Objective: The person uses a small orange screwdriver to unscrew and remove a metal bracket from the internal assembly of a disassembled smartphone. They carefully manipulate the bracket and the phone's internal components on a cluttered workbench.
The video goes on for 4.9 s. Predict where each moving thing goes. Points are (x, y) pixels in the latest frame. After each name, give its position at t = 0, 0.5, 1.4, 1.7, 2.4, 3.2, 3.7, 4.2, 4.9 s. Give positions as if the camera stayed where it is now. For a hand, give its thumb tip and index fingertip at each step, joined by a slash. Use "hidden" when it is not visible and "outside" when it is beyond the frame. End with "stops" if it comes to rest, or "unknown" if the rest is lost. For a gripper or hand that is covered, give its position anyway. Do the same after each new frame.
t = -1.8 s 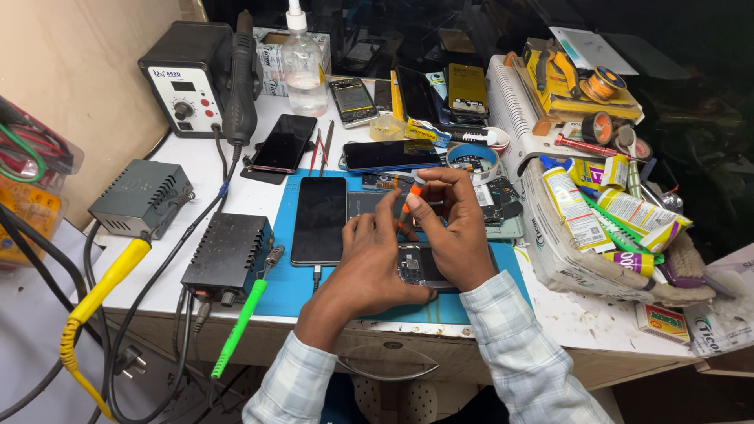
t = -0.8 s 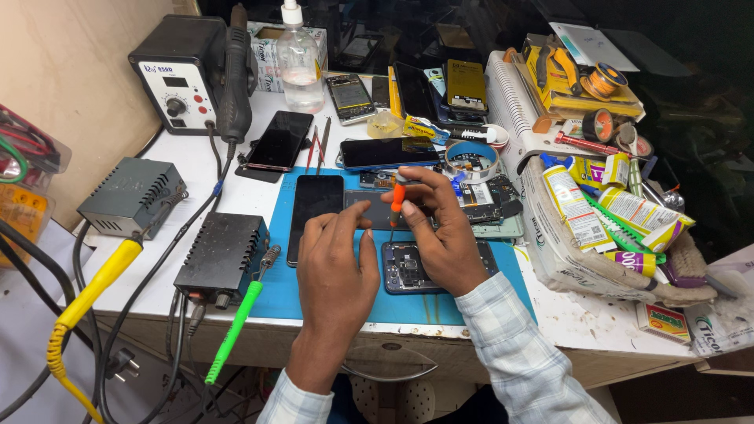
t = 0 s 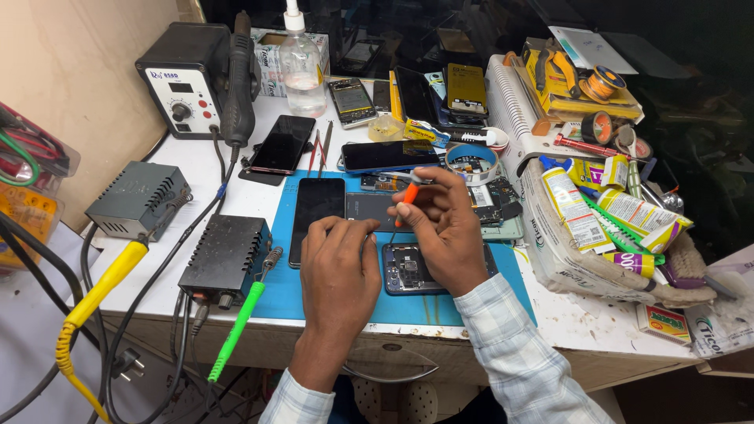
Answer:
small orange screwdriver: (405, 201) (429, 190) (408, 210) (409, 211) (405, 212) (399, 209) (407, 209) (403, 207) (424, 195)
left hand: (371, 238)/(373, 226) (403, 231)/(394, 227) (368, 230)/(364, 221) (372, 237)/(366, 227) (372, 236)/(366, 230) (376, 240)/(370, 235) (377, 239)/(369, 233) (377, 239)/(370, 233) (401, 253)/(384, 235)
right hand: (405, 208)/(417, 173) (424, 195)/(446, 162) (402, 217)/(417, 184) (403, 216)/(418, 183) (395, 224)/(410, 193) (407, 213)/(404, 188) (406, 210)/(414, 185) (397, 216)/(408, 186) (421, 198)/(441, 164)

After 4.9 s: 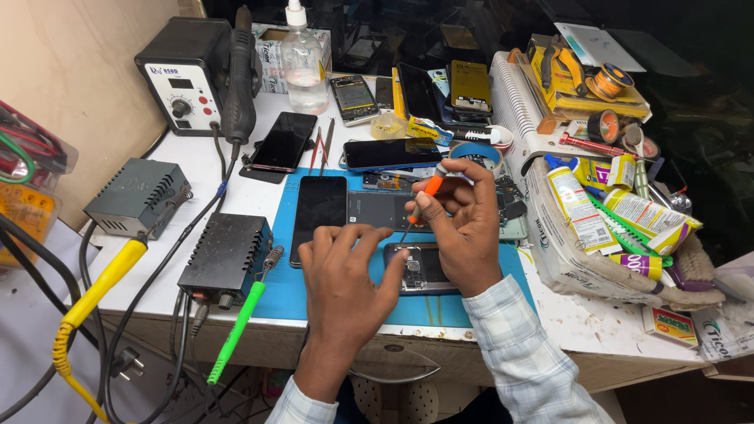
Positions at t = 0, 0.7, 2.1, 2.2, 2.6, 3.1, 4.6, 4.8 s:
small orange screwdriver: (426, 196) (425, 202) (404, 220) (403, 220) (400, 232) (393, 227) (399, 229) (405, 228)
left hand: (403, 254)/(386, 235) (394, 200)/(388, 192) (374, 232)/(372, 225) (374, 232)/(372, 225) (376, 233)/(372, 225) (372, 233)/(374, 233) (382, 244)/(386, 233) (388, 258)/(391, 251)
right hand: (423, 198)/(444, 165) (420, 206)/(441, 173) (398, 231)/(410, 197) (400, 231)/(408, 200) (392, 247)/(408, 212) (400, 231)/(399, 208) (395, 249)/(407, 211) (410, 236)/(415, 201)

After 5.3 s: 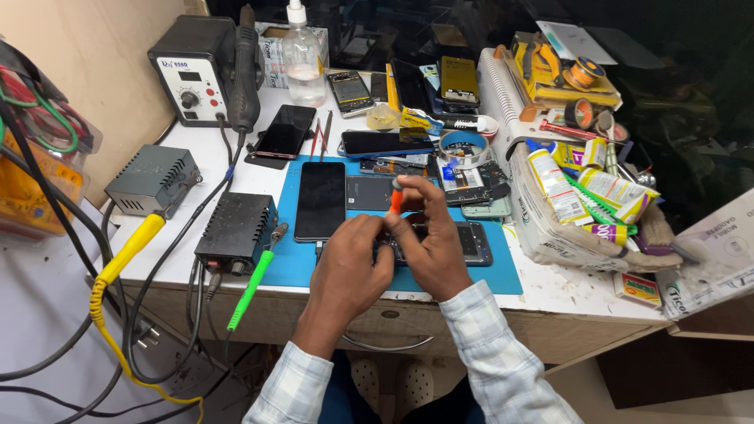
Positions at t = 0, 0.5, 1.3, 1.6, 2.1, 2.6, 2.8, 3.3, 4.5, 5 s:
small orange screwdriver: (396, 205) (402, 205) (401, 205) (413, 207) (454, 188) (428, 200) (420, 206) (414, 206) stops
left hand: (385, 244)/(382, 235) (393, 249)/(386, 242) (387, 255)/(385, 245) (384, 243)/(386, 236) (393, 237)/(382, 236) (391, 183)/(380, 188) (391, 182)/(381, 188) (384, 179)/(378, 188) stops
right hand: (388, 216)/(400, 181) (393, 213)/(407, 179) (397, 220)/(410, 182) (408, 217)/(429, 180) (451, 192)/(488, 162) (420, 214)/(444, 179) (413, 218)/(435, 181) (413, 216)/(427, 181) (419, 204)/(419, 176) (423, 205)/(424, 176)

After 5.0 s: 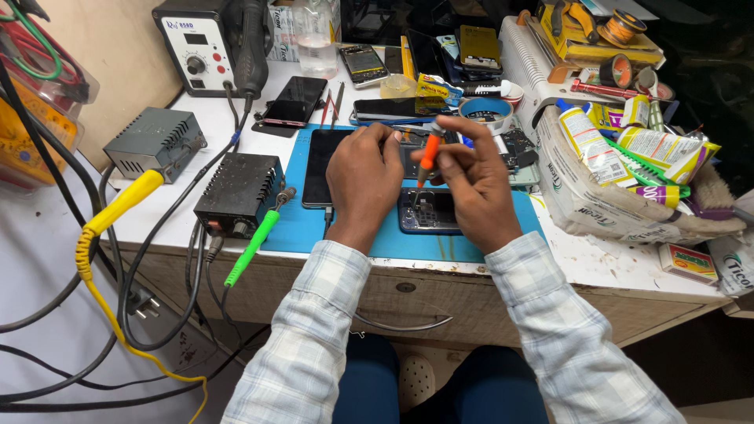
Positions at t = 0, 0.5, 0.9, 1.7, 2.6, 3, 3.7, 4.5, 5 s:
small orange screwdriver: (428, 157) (427, 155) (430, 155) (434, 153) (486, 133) (434, 163) (428, 172) stops
left hand: (395, 133)/(390, 144) (396, 136)/(390, 146) (394, 132)/(389, 143) (393, 149)/(394, 157) (412, 157)/(409, 157) (402, 143)/(393, 140) (402, 143)/(393, 144) stops
right hand: (440, 158)/(442, 124) (432, 164)/(439, 120) (417, 175)/(443, 124) (424, 167)/(447, 120) (476, 138)/(518, 102) (425, 180)/(446, 133) (414, 187)/(437, 138) (412, 192)/(431, 137) (430, 174)/(434, 137)

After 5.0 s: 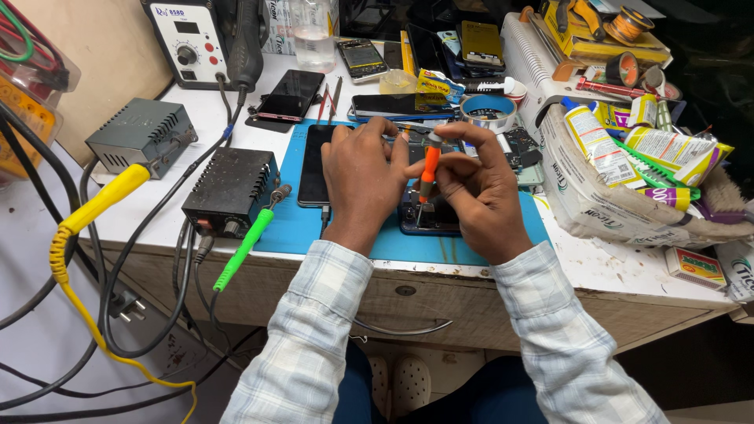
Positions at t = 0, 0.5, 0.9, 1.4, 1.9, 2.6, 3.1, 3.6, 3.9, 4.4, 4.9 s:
small orange screwdriver: (429, 171) (435, 169) (431, 168) (449, 157) (502, 135) (433, 164) (430, 163) (417, 161) (418, 162) stops
left hand: (405, 140)/(394, 143) (404, 139)/(394, 141) (404, 138)/(395, 141) (405, 137)/(395, 141) (452, 192)/(440, 178) (398, 128)/(386, 116) (396, 127)/(385, 119) (396, 125)/(387, 120) stops
right hand: (436, 173)/(442, 133) (432, 174)/(449, 134) (435, 170)/(443, 133) (432, 170)/(465, 123) (483, 137)/(539, 116) (417, 181)/(450, 134) (416, 180)/(447, 133) (416, 179)/(428, 131) (420, 179)/(430, 135) (432, 171)/(434, 133) (439, 156)/(440, 127)

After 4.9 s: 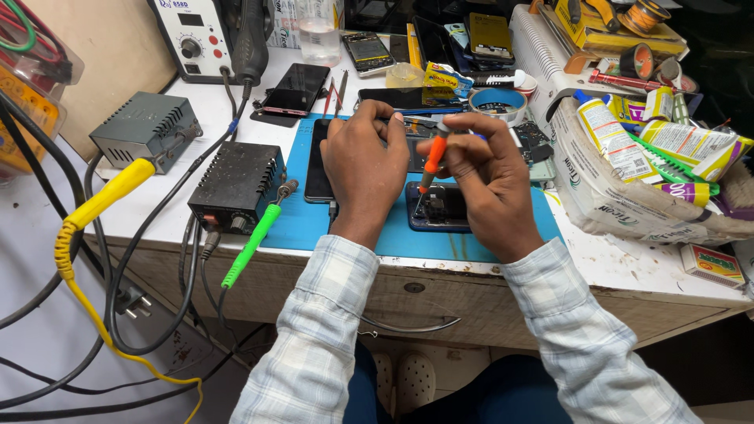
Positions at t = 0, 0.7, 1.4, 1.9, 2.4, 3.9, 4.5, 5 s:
small orange screwdriver: (434, 159) (450, 146) (514, 125) (485, 144) (470, 155) (512, 140) (518, 135) (542, 136)
left hand: (398, 120)/(392, 116) (401, 121)/(396, 122) (457, 170)/(446, 165) (416, 137)/(405, 129) (417, 132)/(406, 135) (443, 134)/(422, 182) (418, 123)/(418, 184) (469, 163)/(432, 184)
right hand: (449, 153)/(450, 123) (446, 153)/(470, 111) (513, 123)/(557, 104) (481, 141)/(513, 105) (462, 154)/(490, 120) (514, 135)/(554, 114) (517, 133)/(559, 115) (553, 125)/(600, 114)

